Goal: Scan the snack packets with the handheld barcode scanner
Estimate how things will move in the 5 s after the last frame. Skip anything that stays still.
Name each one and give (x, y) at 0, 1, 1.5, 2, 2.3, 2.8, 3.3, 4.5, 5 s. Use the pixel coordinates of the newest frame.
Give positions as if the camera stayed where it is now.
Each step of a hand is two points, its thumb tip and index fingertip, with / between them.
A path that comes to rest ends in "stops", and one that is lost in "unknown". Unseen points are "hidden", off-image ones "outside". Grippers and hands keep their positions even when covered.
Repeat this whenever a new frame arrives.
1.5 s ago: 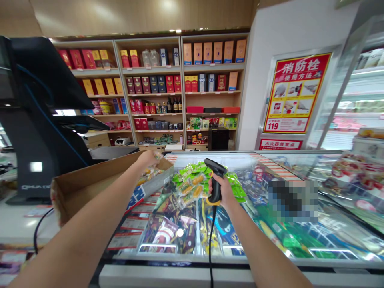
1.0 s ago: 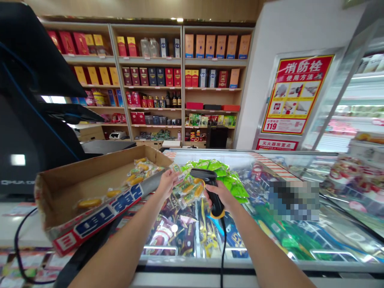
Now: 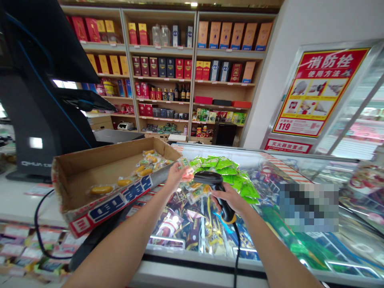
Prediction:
black handheld barcode scanner: (218, 192) (229, 179) (229, 179) (229, 179) (228, 181) (220, 189) (220, 189) (231, 177) (231, 178)
clear-wrapped yellow snack packet: hidden hidden hidden hidden (183, 157) (188, 169) (190, 170) hidden hidden
left hand: (191, 166)/(185, 166) (193, 167)/(194, 166) unknown
right hand: (210, 191)/(214, 197) (223, 173)/(222, 176) (224, 173)/(223, 176) (224, 173)/(222, 176) (223, 175)/(220, 176) (213, 186)/(210, 186) (213, 185)/(211, 186) (226, 172)/(225, 175) (227, 172)/(225, 175)

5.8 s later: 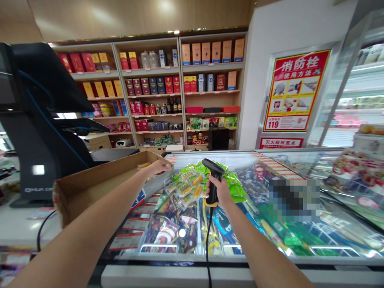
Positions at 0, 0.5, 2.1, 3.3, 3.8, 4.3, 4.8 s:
black handheld barcode scanner: (214, 179) (213, 180) (202, 192) (211, 182) stops
clear-wrapped yellow snack packet: (166, 166) (161, 159) (179, 181) hidden hidden hidden hidden
clear-wrapped yellow snack packet: hidden hidden hidden hidden hidden (146, 158) (175, 175)
left hand: (171, 168)/(168, 168) (169, 159)/(164, 159) (184, 182)/(184, 176) unknown
right hand: (208, 175)/(209, 177) (208, 176)/(209, 178) (195, 190)/(196, 193) (205, 178)/(206, 181) (205, 177)/(205, 180) stops

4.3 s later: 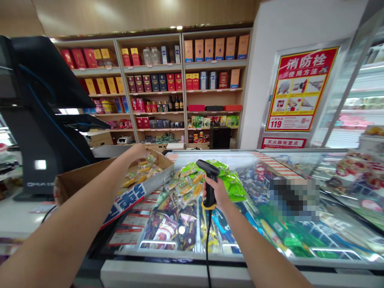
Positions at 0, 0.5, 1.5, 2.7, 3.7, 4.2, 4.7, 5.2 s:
black handheld barcode scanner: (210, 181) (209, 182) (202, 190) (219, 175) (215, 177) (214, 178) (204, 189) (204, 190)
clear-wrapped yellow snack packet: (146, 155) (175, 173) (179, 173) hidden hidden hidden hidden hidden
clear-wrapped yellow snack packet: hidden hidden hidden hidden hidden (163, 150) (178, 174) (181, 173)
left hand: (152, 147)/(149, 148) (173, 170)/(175, 168) (186, 178)/(182, 173) (198, 160)/(193, 156) unknown
right hand: (205, 177)/(204, 180) (203, 178)/(202, 179) (195, 190)/(197, 192) (215, 171)/(215, 173) (211, 173)/(211, 174) (208, 174)/(208, 176) (198, 185)/(197, 187) (197, 186)/(197, 188)

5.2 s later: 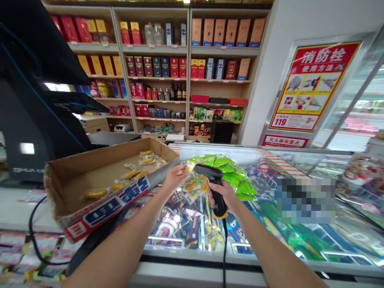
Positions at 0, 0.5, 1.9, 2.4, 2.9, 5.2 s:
black handheld barcode scanner: (216, 187) (224, 177) (231, 173) (230, 173) (220, 185) (220, 183)
clear-wrapped yellow snack packet: (188, 167) hidden (207, 205) stops
right hand: (208, 183)/(207, 185) (218, 173)/(216, 174) (227, 168)/(226, 170) (226, 169)/(226, 171) (214, 179)/(211, 181) (215, 177)/(212, 179)

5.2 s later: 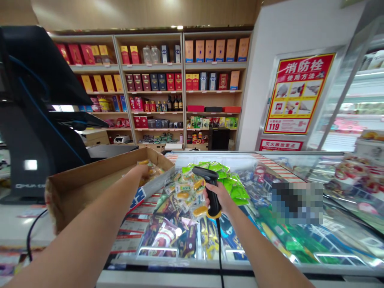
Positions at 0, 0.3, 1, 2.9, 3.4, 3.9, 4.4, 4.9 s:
black handheld barcode scanner: (211, 189) (211, 189) (205, 197) (212, 188) (212, 190) (212, 189) (210, 191) (206, 196)
clear-wrapped yellow snack packet: hidden (149, 165) (173, 178) hidden hidden hidden hidden hidden
left hand: (156, 161)/(149, 165) (155, 154)/(149, 155) (177, 179)/(176, 176) (164, 158)/(162, 160) unknown
right hand: (205, 183)/(204, 185) (205, 183)/(203, 185) (197, 195)/(199, 197) (206, 183)/(204, 184) (206, 184)/(204, 185) (206, 184)/(204, 185) (203, 188)/(202, 189) (199, 195)/(201, 196)

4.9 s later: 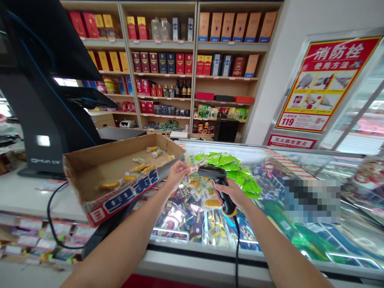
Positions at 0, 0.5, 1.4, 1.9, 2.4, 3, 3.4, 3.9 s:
black handheld barcode scanner: (221, 186) (221, 186) (229, 177) (228, 178) (229, 179) (227, 181) (224, 184) (221, 186)
clear-wrapped yellow snack packet: hidden hidden hidden hidden (163, 154) (187, 163) (188, 163) (190, 168)
left hand: (192, 169)/(185, 168) (192, 168)/(185, 168) (178, 148)/(178, 149) unknown
right hand: (213, 185)/(214, 186) (214, 183)/(214, 185) (224, 172)/(221, 173) (224, 173)/(220, 174) (224, 173)/(220, 174) (222, 177)/(217, 176) (217, 181)/(215, 181) (214, 185)/(213, 186)

